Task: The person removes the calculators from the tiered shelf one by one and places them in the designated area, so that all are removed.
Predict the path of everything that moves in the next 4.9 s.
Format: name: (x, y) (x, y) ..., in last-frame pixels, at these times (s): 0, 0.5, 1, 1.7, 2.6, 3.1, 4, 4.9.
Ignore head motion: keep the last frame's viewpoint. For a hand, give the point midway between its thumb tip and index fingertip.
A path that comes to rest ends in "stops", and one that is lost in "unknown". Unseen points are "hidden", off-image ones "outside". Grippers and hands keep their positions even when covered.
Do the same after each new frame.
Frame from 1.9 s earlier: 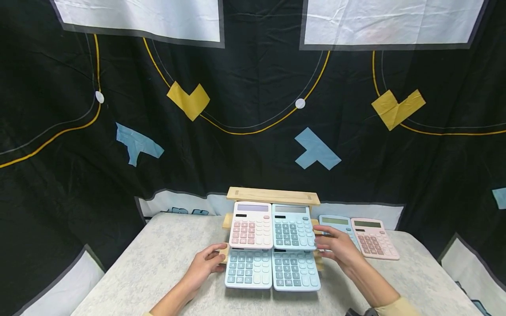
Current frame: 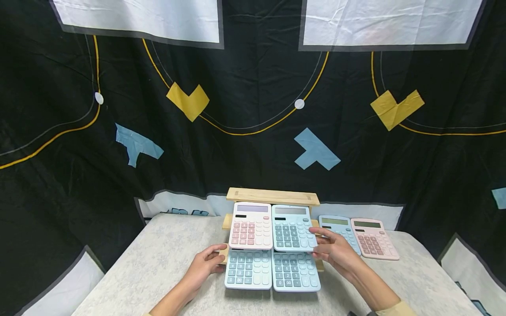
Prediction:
light blue calculator: (293, 227) (295, 229) (301, 228) (325, 232) (359, 243) (372, 251) (395, 265) (395, 268)
right hand: (305, 237) (307, 239) (314, 239) (339, 244) (372, 255) (386, 263) (410, 277) (410, 281)

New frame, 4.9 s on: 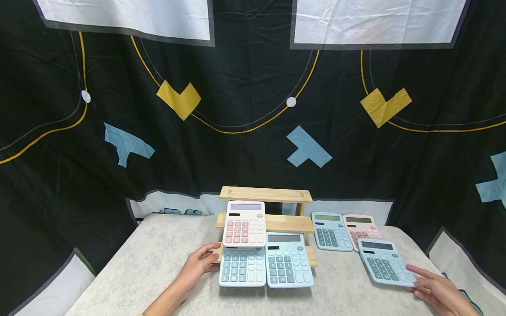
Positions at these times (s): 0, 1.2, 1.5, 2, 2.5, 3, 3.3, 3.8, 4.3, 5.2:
right hand: (400, 273) (406, 274) (404, 267) (385, 255) (369, 248) (357, 245) (350, 243) (336, 239) (323, 237) (299, 233)

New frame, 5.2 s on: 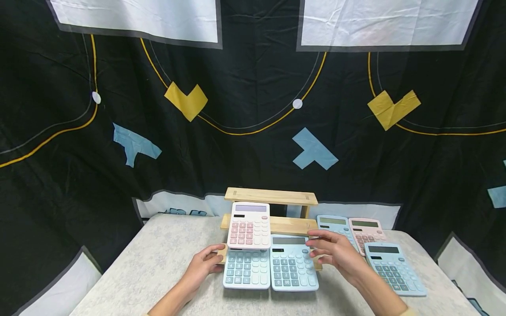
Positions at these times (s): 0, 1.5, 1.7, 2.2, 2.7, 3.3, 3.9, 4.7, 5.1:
pink calculator: (250, 226) (250, 226) (250, 226) (250, 226) (249, 225) (249, 226) (249, 226) (254, 226) (263, 227)
right hand: (304, 236) (274, 231) (272, 231) (265, 231) (260, 233) (258, 234) (259, 235) (264, 235) (272, 236)

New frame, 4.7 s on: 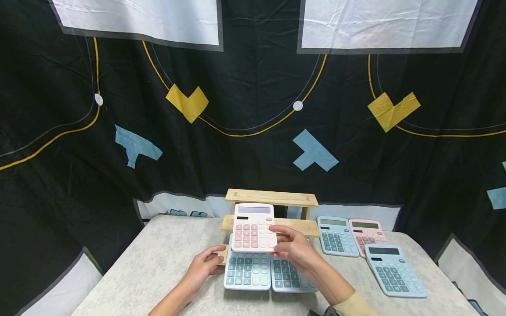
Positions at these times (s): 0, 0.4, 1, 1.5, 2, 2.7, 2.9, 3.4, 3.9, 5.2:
pink calculator: (255, 227) (263, 228) (276, 230) (291, 231) (304, 234) (323, 241) (330, 242) (345, 248) (355, 256) (353, 268)
right hand: (265, 236) (273, 237) (286, 239) (302, 241) (316, 244) (336, 251) (343, 253) (358, 259) (369, 267) (367, 278)

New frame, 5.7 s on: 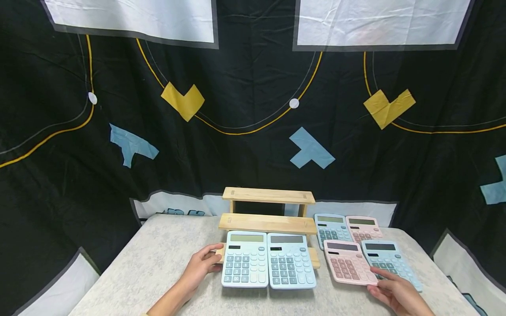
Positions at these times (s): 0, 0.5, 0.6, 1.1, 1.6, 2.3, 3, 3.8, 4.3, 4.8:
right hand: (368, 275) (367, 278) (367, 278) (367, 280) (367, 281) (400, 280) (405, 283) (403, 283) (406, 278) (383, 269)

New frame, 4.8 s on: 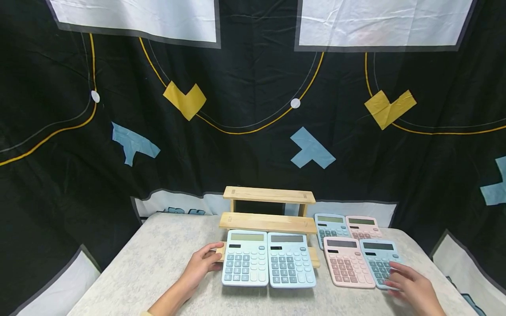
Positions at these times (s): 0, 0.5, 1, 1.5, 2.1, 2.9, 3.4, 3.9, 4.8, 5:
light blue calculator: (291, 260) (291, 260) (291, 260) (291, 260) (291, 260) (291, 260) (291, 260) (291, 260) (298, 265) (302, 266)
right hand: (382, 269) (364, 265) (348, 261) (330, 258) (313, 261) (303, 268) (303, 272) (303, 272) (310, 276) (315, 278)

